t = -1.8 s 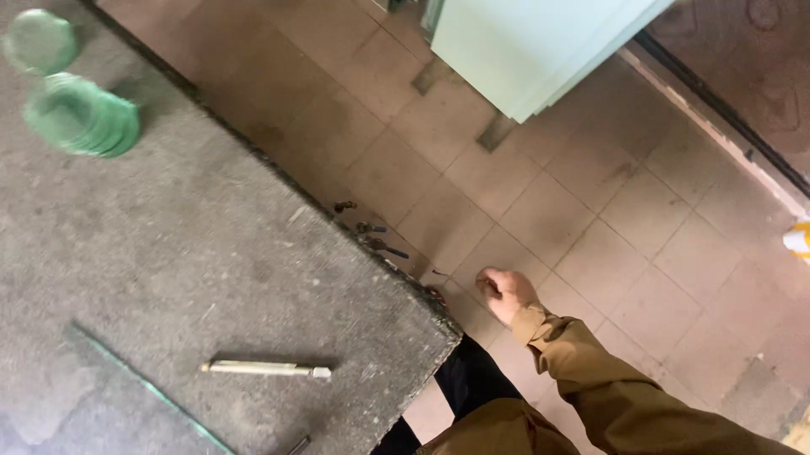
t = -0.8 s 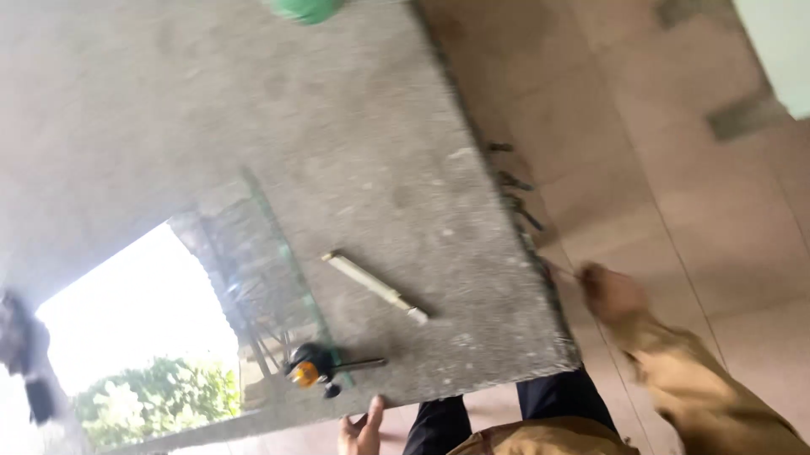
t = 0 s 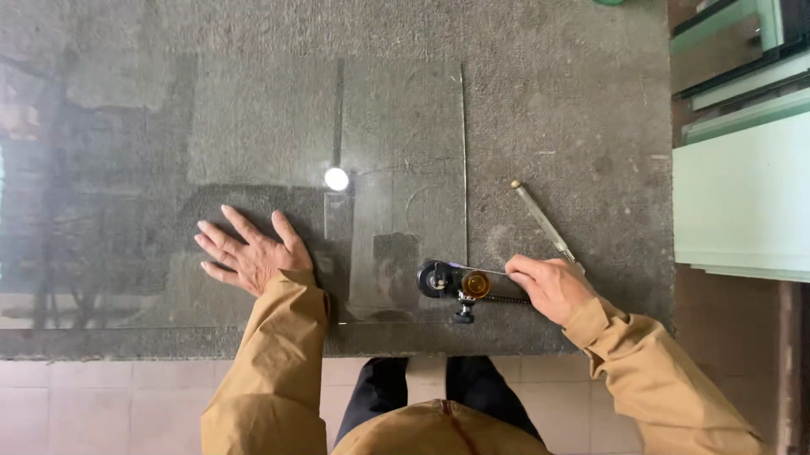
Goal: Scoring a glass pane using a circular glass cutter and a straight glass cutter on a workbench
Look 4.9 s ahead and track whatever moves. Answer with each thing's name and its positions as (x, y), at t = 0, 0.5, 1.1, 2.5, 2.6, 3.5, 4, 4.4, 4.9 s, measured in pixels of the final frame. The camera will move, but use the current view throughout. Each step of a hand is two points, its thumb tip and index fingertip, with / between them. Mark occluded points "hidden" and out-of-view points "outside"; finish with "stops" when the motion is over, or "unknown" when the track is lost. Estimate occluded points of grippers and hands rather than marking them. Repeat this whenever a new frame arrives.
thin oil swab with purple tip: (478, 269) (446, 265) (417, 312) (453, 190) (439, 186) (439, 198) stops
black circular glass cutter with amber knob: (463, 284) (463, 284) (463, 284) (467, 293) (465, 292) (457, 294) (455, 293) (457, 297) (458, 306)
left hand: (280, 218)/(229, 212) (281, 216)/(228, 209) (283, 219)/(227, 212) (446, 317)/(459, 282) (446, 310)/(453, 286) (440, 303)/(447, 286) (440, 303)/(443, 287) (370, 257)/(332, 204) (320, 225)/(265, 188)
right hand: (515, 275)/(512, 278) (483, 256)/(481, 261) (439, 342)/(437, 343) (481, 213)/(482, 212) (471, 204)/(472, 203) (512, 302)/(523, 286) (510, 301)/(523, 287) (510, 298)/(516, 297) (499, 315)/(512, 324)

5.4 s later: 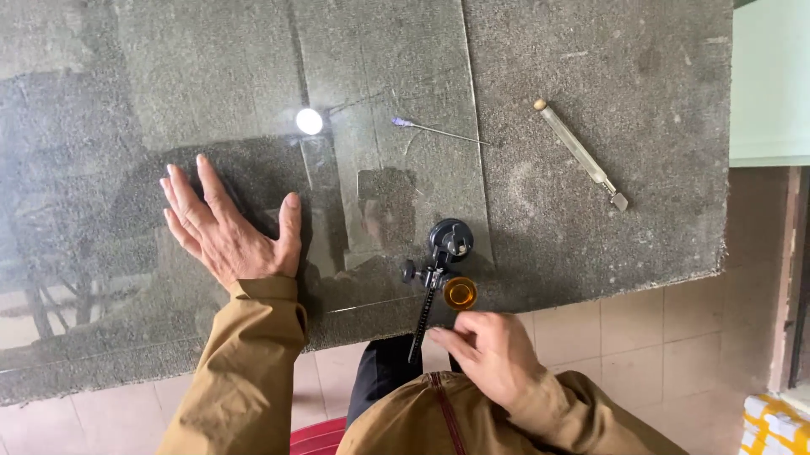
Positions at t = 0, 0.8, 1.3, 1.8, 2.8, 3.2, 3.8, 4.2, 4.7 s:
black circular glass cutter with amber knob: (439, 269) (453, 255) (430, 229) (493, 222) (477, 248) (484, 256) (476, 264) (476, 259) (486, 250)
left hand: (295, 195)/(199, 159) (285, 197)/(182, 170) (284, 198)/(182, 171) (283, 199)/(182, 166) (434, 280)/(386, 216) (461, 277)/(443, 214) (458, 268)/(446, 215) (464, 267)/(449, 217) (469, 272)/(452, 221)
right hand: (433, 333)/(470, 352) (440, 310)/(377, 272) (397, 220)/(404, 142) (522, 203)/(581, 165) (512, 258)/(561, 238) (505, 233)/(510, 198) (450, 249)/(465, 227) (449, 249)/(465, 227) (450, 168)/(467, 154)

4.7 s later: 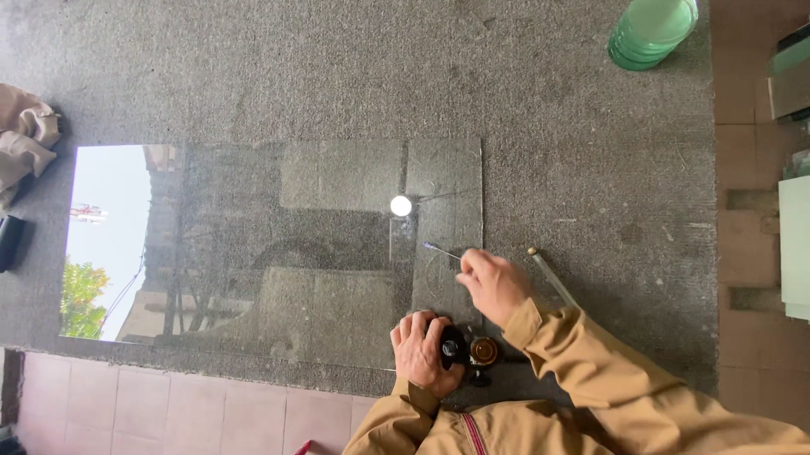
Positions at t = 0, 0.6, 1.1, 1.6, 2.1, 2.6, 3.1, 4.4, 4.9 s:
thin oil swab with purple tip: (449, 254) (363, 247) (370, 248) (370, 248) (370, 248) (342, 234) (317, 236) stops
black circular glass cutter with amber knob: (470, 353) (341, 358) (238, 275) (246, 259) stops
pen-style straight glass cutter: (557, 286) (557, 286) (566, 293) (478, 370) (478, 379) (513, 301) (482, 190) (436, 151) (440, 156)
left hand: (454, 366)/(447, 323) (345, 377)/(334, 374) (252, 287)/(237, 283) (258, 277)/(229, 269) (339, 305)/(321, 271) (340, 241)/(329, 238) (374, 283)/(378, 243) stops
right hand: (454, 284)/(466, 277) (377, 253)/(385, 256) (558, 302)/(583, 295) (482, 387)/(492, 383) (481, 389)/(493, 387) (493, 303)/(491, 300) (463, 178)/(465, 183) (422, 138)/(428, 149) (432, 143)/(436, 148)

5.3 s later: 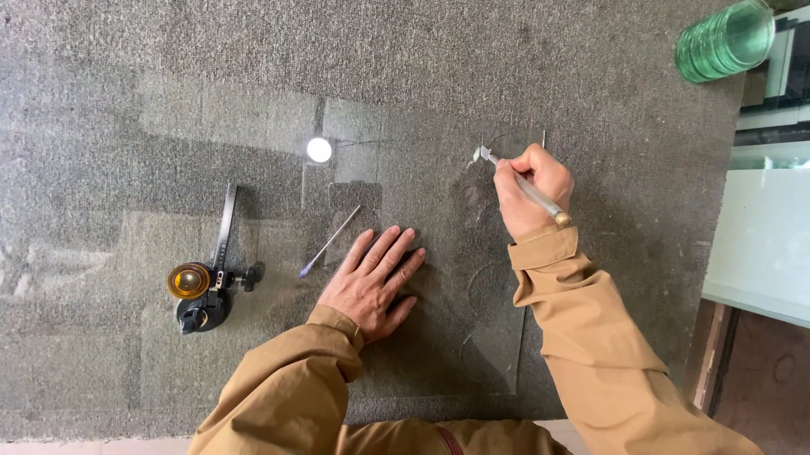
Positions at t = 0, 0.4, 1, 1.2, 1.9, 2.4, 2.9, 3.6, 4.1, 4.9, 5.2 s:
pen-style straight glass cutter: (523, 185) (521, 206) (518, 241) (516, 251) (511, 294) (505, 331) (503, 360) (494, 399) outside (545, 373) (529, 363)
large rectangular clear glass pane: (253, 246) (253, 246) (253, 246) (253, 246) (253, 246) (253, 246) (253, 246) (253, 246) (253, 246) (253, 246) (232, 284)
left hand: (412, 302)/(423, 252) (412, 303)/(423, 254) (411, 303)/(422, 255) (411, 304)/(422, 256) (411, 304)/(424, 257) (411, 306)/(423, 258) (410, 305)/(423, 257) (411, 305)/(423, 257) (411, 305)/(422, 257) (351, 390)/(354, 381) (333, 371)/(342, 378)
right hand: (509, 164)/(512, 172) (505, 183)/(510, 191) (504, 218)/(508, 227) (502, 228)/(507, 238) (495, 269)/(499, 282) (491, 304)/(494, 318) (487, 330)/(489, 344) (480, 369)/(484, 387) (471, 424)/(478, 446) (526, 385)/(518, 361) (514, 377)/(509, 354)

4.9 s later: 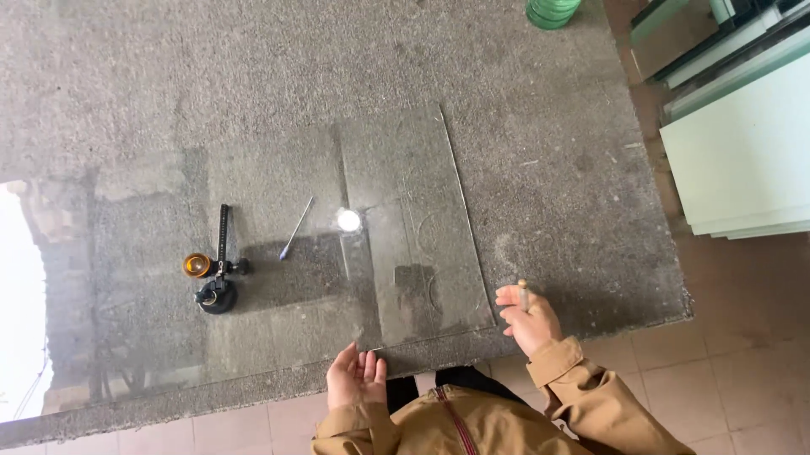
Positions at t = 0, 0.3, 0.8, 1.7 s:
pen-style straight glass cutter: (523, 298) (510, 297) (513, 287) (479, 337)
left hand: (348, 347)/(356, 347) (331, 335)/(352, 354) (317, 339)/(353, 347) (341, 313)/(363, 305)
right hand: (508, 313)/(496, 296) (499, 313)/(492, 295) (502, 314)/(492, 293) (476, 330)/(476, 334)

